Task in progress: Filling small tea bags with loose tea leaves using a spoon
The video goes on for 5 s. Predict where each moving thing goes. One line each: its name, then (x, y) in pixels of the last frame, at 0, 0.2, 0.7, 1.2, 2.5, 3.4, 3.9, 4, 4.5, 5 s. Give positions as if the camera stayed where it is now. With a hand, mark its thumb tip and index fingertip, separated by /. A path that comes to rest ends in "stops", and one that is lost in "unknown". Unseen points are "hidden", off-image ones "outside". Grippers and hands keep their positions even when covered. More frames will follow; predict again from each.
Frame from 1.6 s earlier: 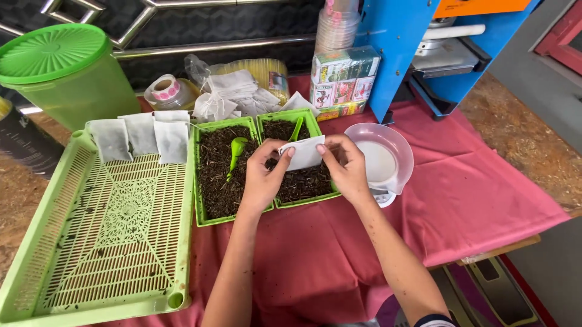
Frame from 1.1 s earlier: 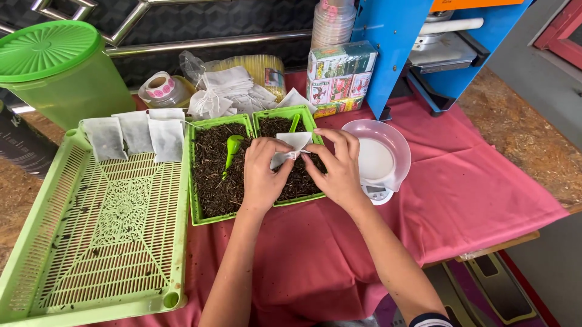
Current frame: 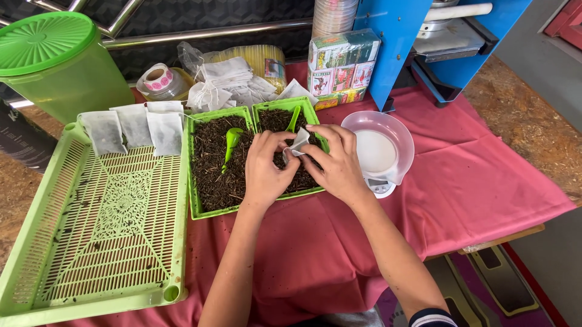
white drawstring tea bag: (299, 143) (302, 139) (291, 130) (298, 133) (306, 143) (303, 161) (301, 163) (294, 158) (187, 156) (180, 158)
left hand: (290, 153)/(294, 139) (293, 151)/(292, 147) (288, 148)/(286, 147) (291, 151)/(285, 143) (298, 152)/(301, 136) (295, 148)/(300, 143) (294, 147)/(293, 145) (284, 144)/(285, 140) (163, 152)/(160, 153) (155, 157)/(152, 158)
right hand: (304, 154)/(302, 149) (309, 150)/(303, 148) (306, 151)/(299, 145) (307, 147)/(303, 143) (313, 152)/(315, 142) (317, 150)/(313, 150) (319, 150)/(315, 150) (324, 144)/(323, 128) (233, 154)/(230, 153) (236, 151)/(225, 153)

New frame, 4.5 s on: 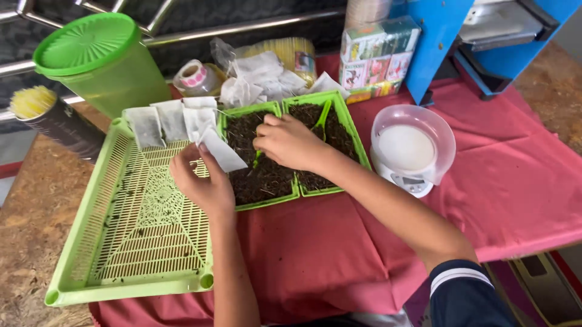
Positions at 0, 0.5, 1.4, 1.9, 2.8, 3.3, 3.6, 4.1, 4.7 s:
white drawstring tea bag: (221, 151) (215, 152) (220, 152) (234, 151) (265, 157) (270, 157) (273, 157) stops
green plastic spoon: (322, 119) (322, 119) (313, 127) (318, 130) (325, 117) (328, 134) (331, 138) (336, 131) (333, 133)
left hand: (200, 146)/(197, 148) (192, 151)/(190, 151) (199, 149)/(197, 149) (215, 147)/(214, 147) (252, 151)/(257, 141) (260, 152)/(262, 148) (260, 154)/(264, 150) stops
right hand: (263, 149)/(260, 149) (266, 146)/(256, 148) (302, 104)/(300, 99) (326, 107)/(319, 108) (335, 121)/(326, 111) (336, 123)/(332, 129) (339, 121)/(338, 133) (362, 109)/(351, 119) (358, 111)/(346, 119)

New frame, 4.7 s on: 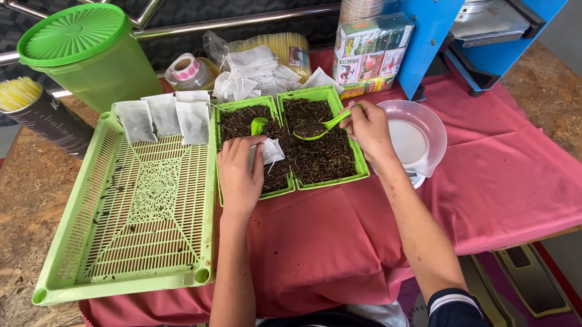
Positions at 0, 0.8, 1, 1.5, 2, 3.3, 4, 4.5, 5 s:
white drawstring tea bag: (269, 152) (279, 154) (278, 155) (278, 155) (276, 154) (257, 150) (267, 155) stops
green plastic spoon: (328, 125) (307, 137) (303, 139) (306, 134) (292, 137) (285, 125) (317, 122) (323, 133) (321, 128)
left hand: (259, 148)/(264, 143) (275, 151)/(278, 149) (275, 151)/(278, 150) (288, 157)/(283, 141) (290, 159)/(271, 131) (269, 151)/(252, 133) (280, 153)/(265, 134) (280, 156)/(268, 135) (279, 159)/(270, 136)
right hand: (352, 105)/(340, 112) (324, 115)/(315, 120) (317, 120)/(308, 126) (317, 118)/(308, 125) (302, 130)/(294, 132) (299, 158)/(293, 145) (323, 121)/(320, 118) (337, 114)/(334, 126) (352, 107)/(340, 116)

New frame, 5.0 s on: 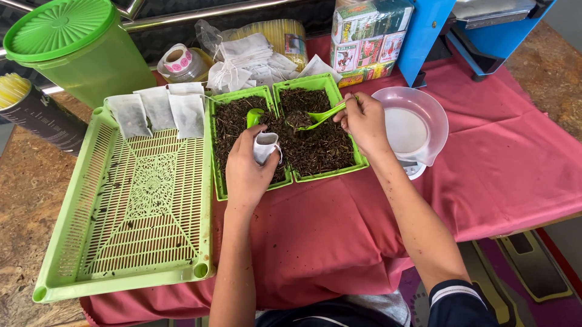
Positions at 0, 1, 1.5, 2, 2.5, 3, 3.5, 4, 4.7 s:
white drawstring tea bag: (266, 148) (273, 152) (271, 150) (258, 148) (250, 148) (251, 145) (254, 146) (258, 147) (264, 147)
green plastic spoon: (318, 118) (309, 122) (300, 125) (274, 136) (269, 132) (306, 103) (314, 123) (318, 113) (295, 116)
left hand: (274, 151)/(265, 128) (283, 156)/(271, 132) (278, 157)/(267, 130) (270, 150)/(256, 128) (262, 146)/(250, 131) (265, 144)/(254, 131) (268, 143)/(258, 131) (274, 145)/(264, 131) (275, 151)/(257, 119)
right hand: (350, 96)/(337, 105) (333, 96)/(321, 105) (321, 102)/(309, 111) (290, 138)/(278, 131) (295, 146)/(282, 131) (328, 106)/(319, 93) (322, 108)/(319, 117) (351, 93)/(336, 102) (331, 100)/(314, 105)

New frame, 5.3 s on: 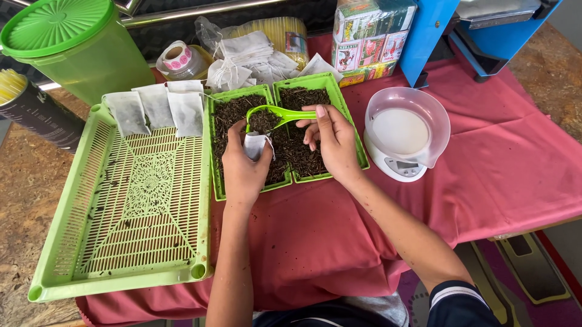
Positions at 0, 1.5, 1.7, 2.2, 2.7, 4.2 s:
white drawstring tea bag: (256, 146) (253, 145) (253, 145) (255, 145) (265, 156) (275, 142)
green plastic spoon: (285, 114) (280, 114) (279, 113) (278, 117) (294, 105) (310, 132)
left hand: (267, 145)/(246, 121) (263, 147)/(243, 121) (265, 148)/(244, 121) (258, 144)/(246, 117) (246, 146)/(245, 125) (252, 138)/(250, 127)
right hand: (322, 110)/(304, 109) (322, 113)/(304, 110) (323, 113)/(305, 111) (320, 114)/(302, 113) (332, 109)/(316, 103) (298, 137)/(299, 134)

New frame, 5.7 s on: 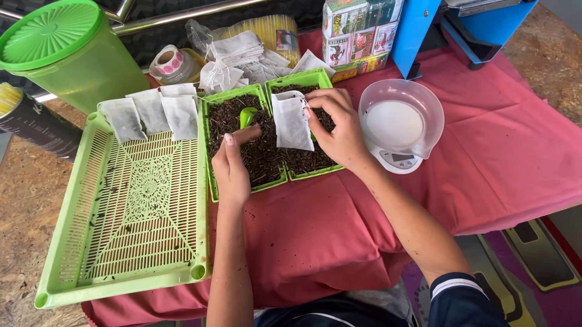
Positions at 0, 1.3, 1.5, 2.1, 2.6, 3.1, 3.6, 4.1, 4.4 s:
white drawstring tea bag: (292, 121) (302, 114) (295, 111) (260, 120) (255, 138) (242, 126) (236, 122) stops
green plastic spoon: hidden hidden hidden (302, 123) (308, 118) (297, 115) (293, 103) (277, 117) (282, 116)
left hand: (225, 135)/(258, 127) (225, 143)/(233, 111) (253, 137)/(242, 114) (269, 141)/(260, 137) (258, 143)/(250, 128) (249, 142)/(239, 130) (244, 138)/(234, 131) stops
right hand: (307, 109)/(306, 110) (318, 103)/(313, 102) (320, 102)/(315, 101) (299, 130)/(323, 129) (315, 126)/(326, 127) (303, 125)/(299, 115) (304, 120)/(292, 110) (296, 133)/(280, 126) (302, 126)/(285, 119)

